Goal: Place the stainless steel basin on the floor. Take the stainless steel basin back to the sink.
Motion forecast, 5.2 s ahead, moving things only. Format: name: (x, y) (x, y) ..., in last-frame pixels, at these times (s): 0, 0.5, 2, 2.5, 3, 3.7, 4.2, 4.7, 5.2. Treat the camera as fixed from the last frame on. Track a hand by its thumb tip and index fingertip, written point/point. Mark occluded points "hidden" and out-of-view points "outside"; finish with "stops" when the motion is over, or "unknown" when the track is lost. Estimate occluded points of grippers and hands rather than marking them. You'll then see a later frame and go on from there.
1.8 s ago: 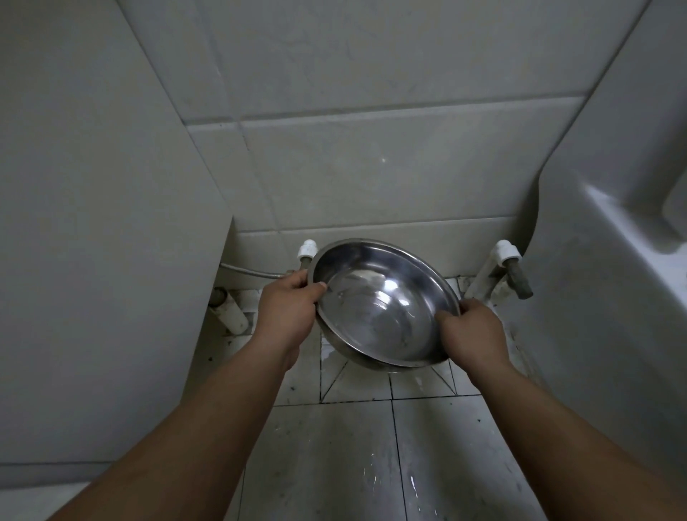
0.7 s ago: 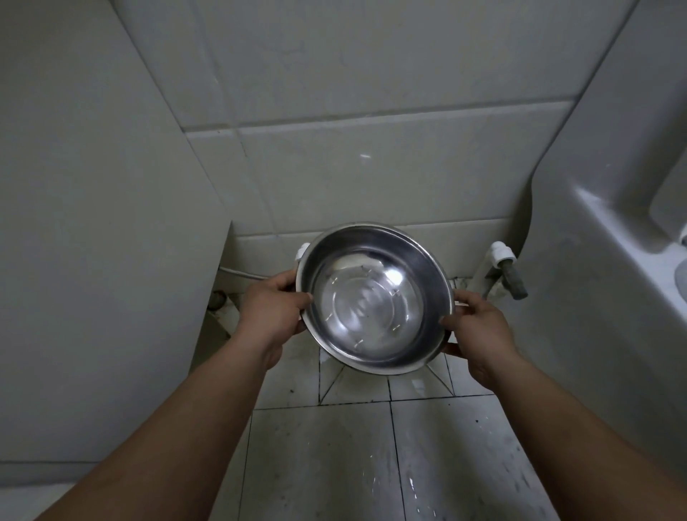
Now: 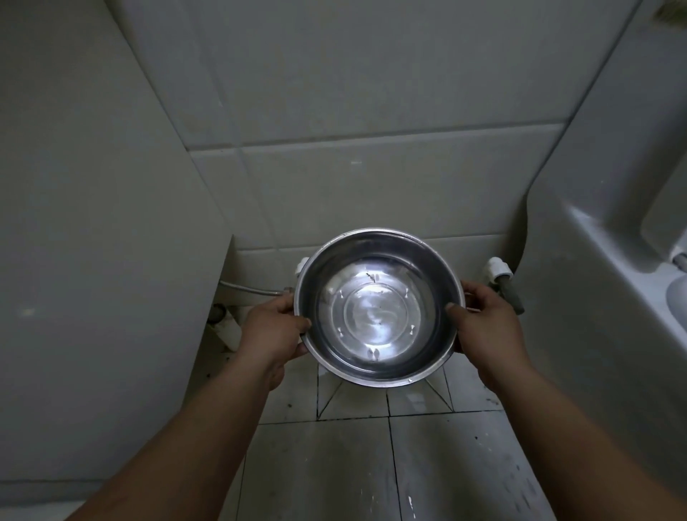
stainless steel basin: (379, 307) (381, 309) (398, 252) outside hidden hidden hidden hidden hidden
left hand: (308, 326)/(319, 299) (305, 331)/(317, 299) (268, 298)/(294, 247) unknown
right hand: (448, 307)/(450, 281) (456, 310)/(451, 283) (535, 261)/(509, 250) unknown

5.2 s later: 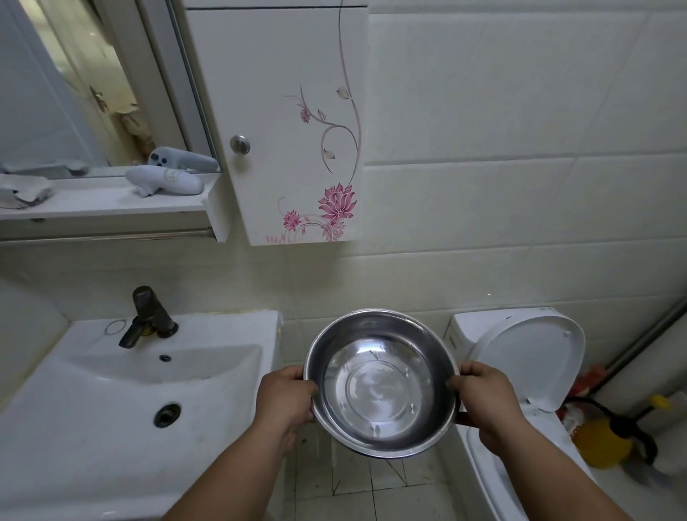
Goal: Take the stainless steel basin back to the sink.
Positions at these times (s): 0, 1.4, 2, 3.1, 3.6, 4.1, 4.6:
stainless steel basin: (381, 384) (147, 426) (118, 417) (128, 414) (131, 419) (140, 423) (144, 418)
left hand: (311, 398)/(327, 378) (68, 441)/(86, 416) (41, 429)/(68, 408) (66, 438)/(86, 419) (69, 444)/(87, 426) (75, 445)/(97, 431) (80, 440)/(101, 426)
right hand: (457, 394)/(448, 389) (229, 442)/(223, 433) (191, 423)/(185, 415) (175, 416)/(176, 408) (178, 425)/(179, 416) (188, 426)/(189, 419) (192, 419)/(193, 415)

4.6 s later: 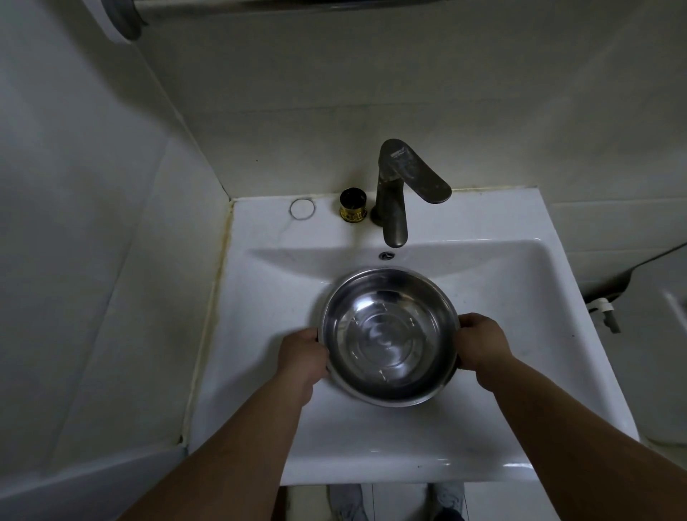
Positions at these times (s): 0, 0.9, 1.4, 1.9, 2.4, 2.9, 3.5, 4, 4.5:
left hand: (323, 362)/(341, 345) (325, 353)/(337, 334) (320, 351)/(330, 334) (324, 348)/(335, 331) (321, 351)/(333, 335) (321, 351)/(328, 336) (320, 353)/(330, 341) (320, 354)/(326, 344) (318, 353)/(322, 350)
right hand: (457, 341)/(447, 332) (456, 352)/(445, 337) (447, 357)/(435, 338) (453, 358)/(439, 337) (449, 353)/(438, 336) (449, 354)/(439, 337) (451, 355)/(439, 339) (451, 355)/(439, 341) (454, 349)/(446, 339)

